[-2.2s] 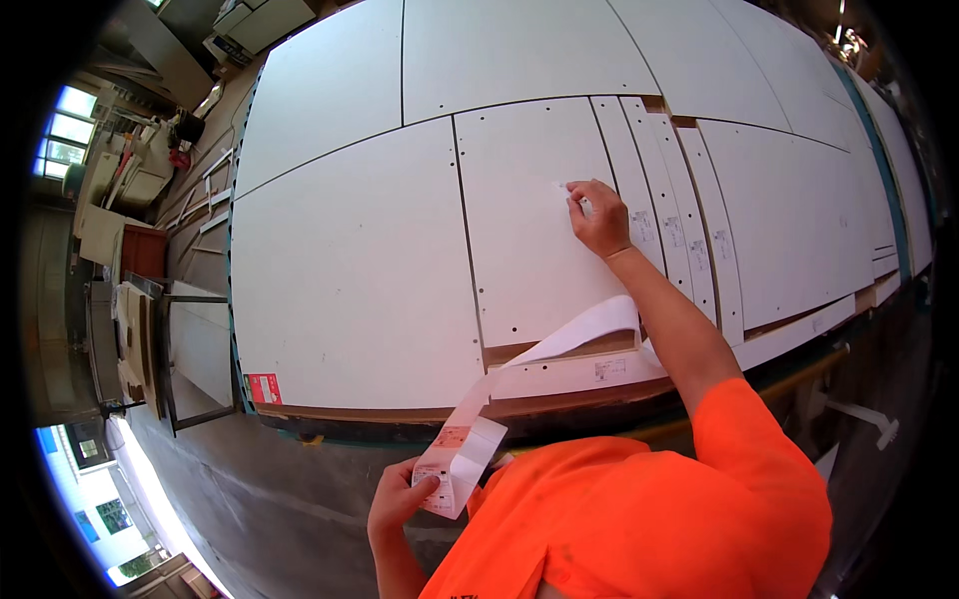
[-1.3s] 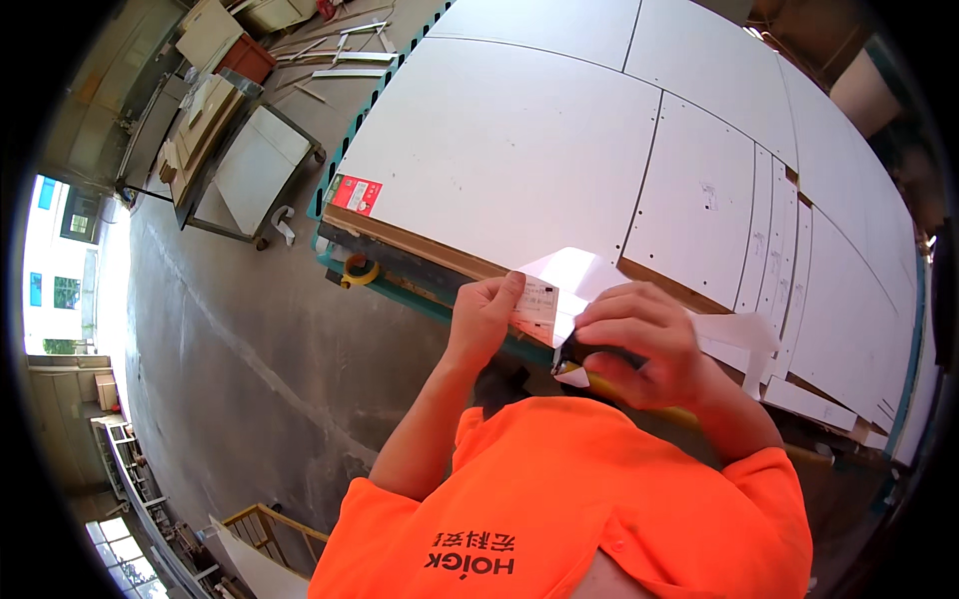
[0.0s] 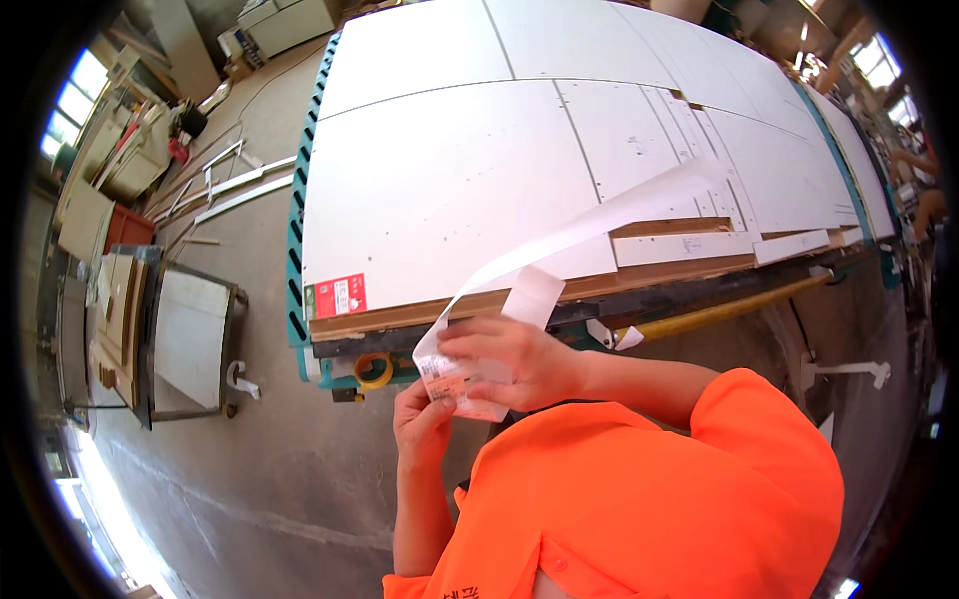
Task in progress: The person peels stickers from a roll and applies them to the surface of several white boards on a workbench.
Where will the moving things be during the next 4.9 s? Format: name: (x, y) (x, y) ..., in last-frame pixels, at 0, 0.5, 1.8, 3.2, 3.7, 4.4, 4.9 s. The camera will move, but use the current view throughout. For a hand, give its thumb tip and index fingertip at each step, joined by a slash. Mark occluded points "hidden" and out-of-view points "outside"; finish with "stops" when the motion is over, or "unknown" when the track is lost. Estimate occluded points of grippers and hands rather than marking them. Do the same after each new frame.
long white label backing strip: (450, 359) (474, 372) (489, 375) (531, 293) (554, 288) (548, 330) (558, 330)
white printed sticker: (635, 145) (635, 145) (635, 145) (635, 145) (624, 144) (606, 142) (496, 150)
left hand: (447, 398)/(453, 365) (457, 414)/(465, 400) (471, 400)/(472, 396) (507, 294)/(514, 299) (533, 292)/(536, 299) (532, 349)/(539, 344) (543, 348)/(546, 345)
right hand: (480, 382)/(455, 343) (485, 416)/(465, 391) (624, 152)/(621, 150) (630, 143)/(629, 140) (643, 148)/(642, 145) (612, 141)/(612, 142) (509, 147)/(505, 139)

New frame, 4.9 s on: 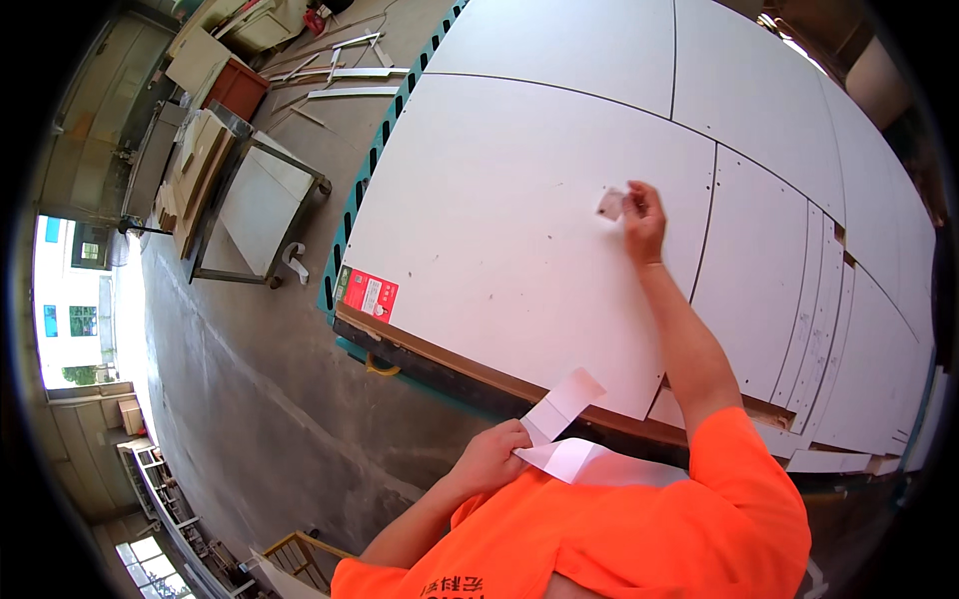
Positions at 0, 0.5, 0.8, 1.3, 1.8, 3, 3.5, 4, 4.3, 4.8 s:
long white label backing strip: (551, 442) (569, 433) (567, 424) (573, 436) (585, 423) (645, 393) (604, 416) (560, 422) (601, 416) (577, 427)
white printed sticker: (610, 204) (618, 256) (612, 244) (618, 248) stops
white printed sticker: hidden hidden hidden hidden hidden (630, 385) (736, 230) (777, 248) hidden hidden
left hand: (526, 452)/(532, 448) (548, 441)/(543, 430) (542, 436)/(541, 436) (538, 440)/(540, 439) (558, 420)/(556, 416) (624, 402)/(631, 400) (574, 433)/(589, 432) (532, 427)/(552, 426) (562, 417)/(580, 409) (540, 435)/(560, 422)
right hand: (628, 202)/(629, 190) (622, 241)/(613, 222) (613, 254)/(613, 213) (615, 323)/(623, 280) (625, 429)/(616, 391) (646, 398)/(648, 387) (746, 239)/(743, 242) (779, 262)/(783, 265) (739, 292)/(753, 264) (749, 275)/(751, 260)

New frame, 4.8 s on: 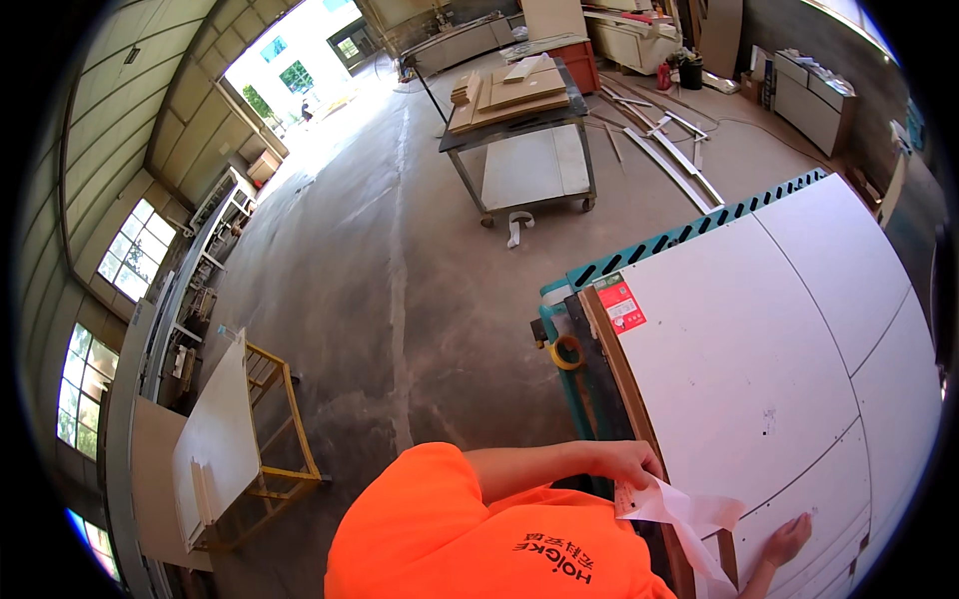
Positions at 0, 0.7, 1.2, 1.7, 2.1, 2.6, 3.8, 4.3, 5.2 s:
long white label backing strip: (662, 503) (538, 391) (481, 285) (542, 155) (611, 124) (699, 94) (909, 174) hidden hidden
left hand: (640, 487)/(653, 492) (525, 367)/(534, 372) (482, 275)/(482, 286) (523, 163)/(525, 173) (603, 121)/(604, 131) (705, 88)/(707, 98) (905, 172)/(907, 175) unknown
right hand: (796, 522)/(804, 514) (712, 412)/(712, 409) (472, 284)/(488, 274) (564, 135)/(562, 143) (654, 108)/(654, 117) (707, 95)/(707, 99) (897, 185)/(898, 189) unknown

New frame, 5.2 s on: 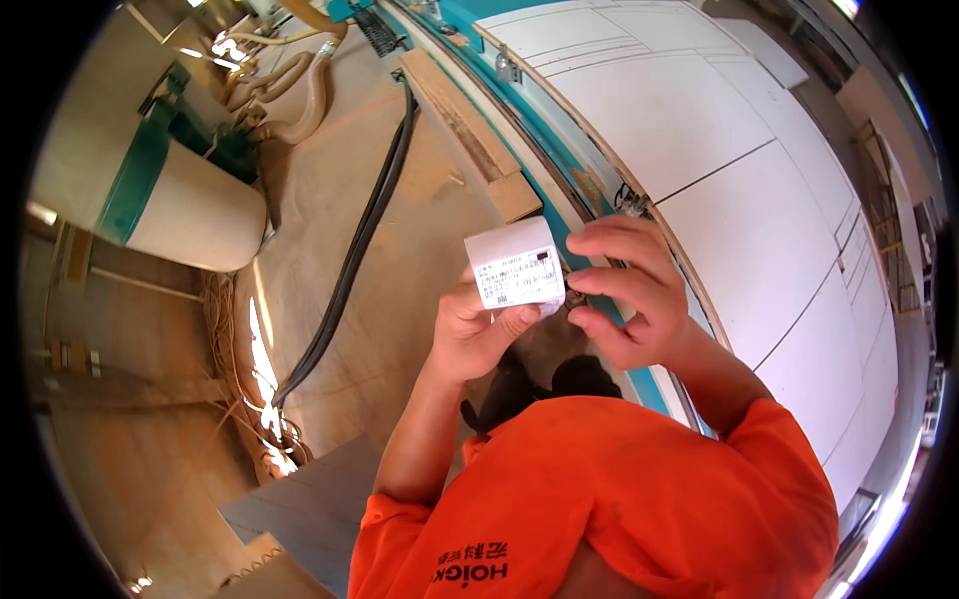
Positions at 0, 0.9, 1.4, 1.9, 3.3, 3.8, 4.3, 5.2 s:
long white label backing strip: (515, 267) (511, 63) (507, 101) (499, 97) (521, 78) (499, 106) (488, 148) (501, 71)
white printed sticker: (518, 279) (533, 51) (627, 25) (653, 38) stops
white printed sticker: hidden hidden hidden hidden (510, 62) (496, 42) (555, 33) (555, 37)
left hand: (535, 314)/(541, 294) (530, 91)/(534, 90) (512, 108)/(516, 112) (496, 96)/(495, 97) (514, 85)/(519, 83) (505, 112)/(508, 113) (485, 153)/(485, 153) (514, 78)/(517, 78)
right hand: (581, 310)/(582, 284) (542, 73)/(539, 68) (633, 30)/(633, 32) (658, 47)/(659, 46) (522, 73)/(516, 70) (500, 52)/(499, 56) (567, 33)/(568, 31) (529, 84)/(528, 83)

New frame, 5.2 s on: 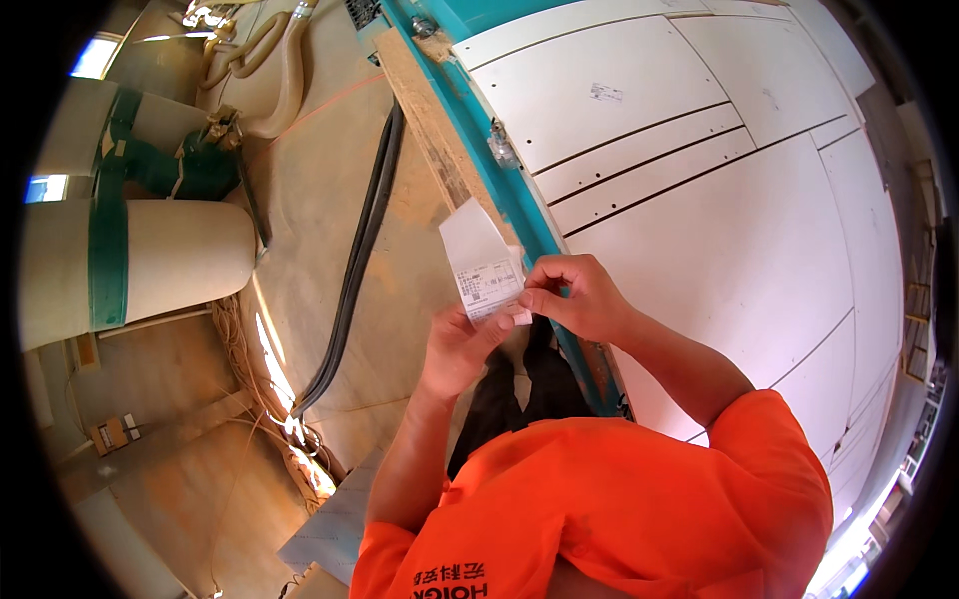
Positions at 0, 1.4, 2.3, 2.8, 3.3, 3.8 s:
long white label backing strip: (482, 270) (514, 341) (511, 344) (503, 314) (521, 295) (532, 327)
white printed sticker: (490, 285) (656, 140) (622, 150) stops
white printed sticker: hidden hidden hidden (509, 319) (523, 296) (541, 323)
left hand: (503, 312)/(510, 295) (520, 367)/(527, 361) (516, 368)/(523, 360) (514, 333)/(521, 321) (530, 334)/(540, 320) (537, 348)/(540, 341)
right hand: (530, 310)/(531, 298) (643, 128)/(643, 127) (634, 176)/(627, 154) (619, 200)/(622, 166) (555, 316)/(557, 307) (561, 322)/(555, 317)

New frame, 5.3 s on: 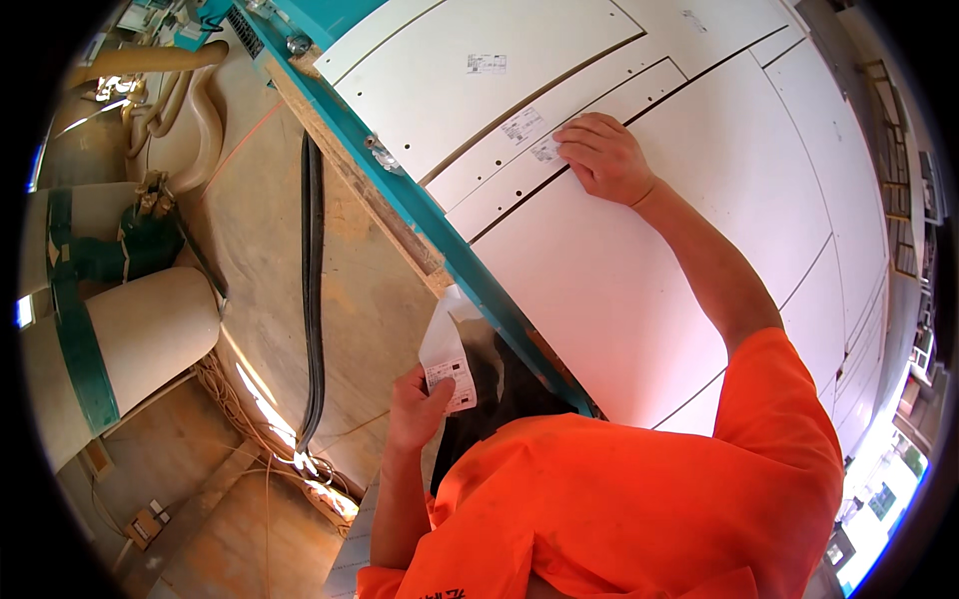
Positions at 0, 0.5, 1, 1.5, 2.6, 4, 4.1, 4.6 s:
long white label backing strip: (447, 364) (438, 361) (411, 353) (428, 444) (547, 424) (446, 403) stops
white printed sticker: (445, 371) (436, 367) (414, 353) (414, 434) (551, 426) (660, 303) (656, 301) hidden
left hand: (449, 381)/(454, 368) (437, 377)/(442, 359) (422, 395)/(428, 378) (422, 442)/(433, 433) (531, 455)/(552, 431) (445, 427)/(446, 418) stops
right hand: (573, 152)/(570, 152) (559, 203)/(553, 145) (442, 396)/(443, 377) (440, 451)/(435, 438) (572, 460)/(590, 460) (657, 325)/(668, 321) (633, 341)/(654, 315) (627, 314)/(667, 271)

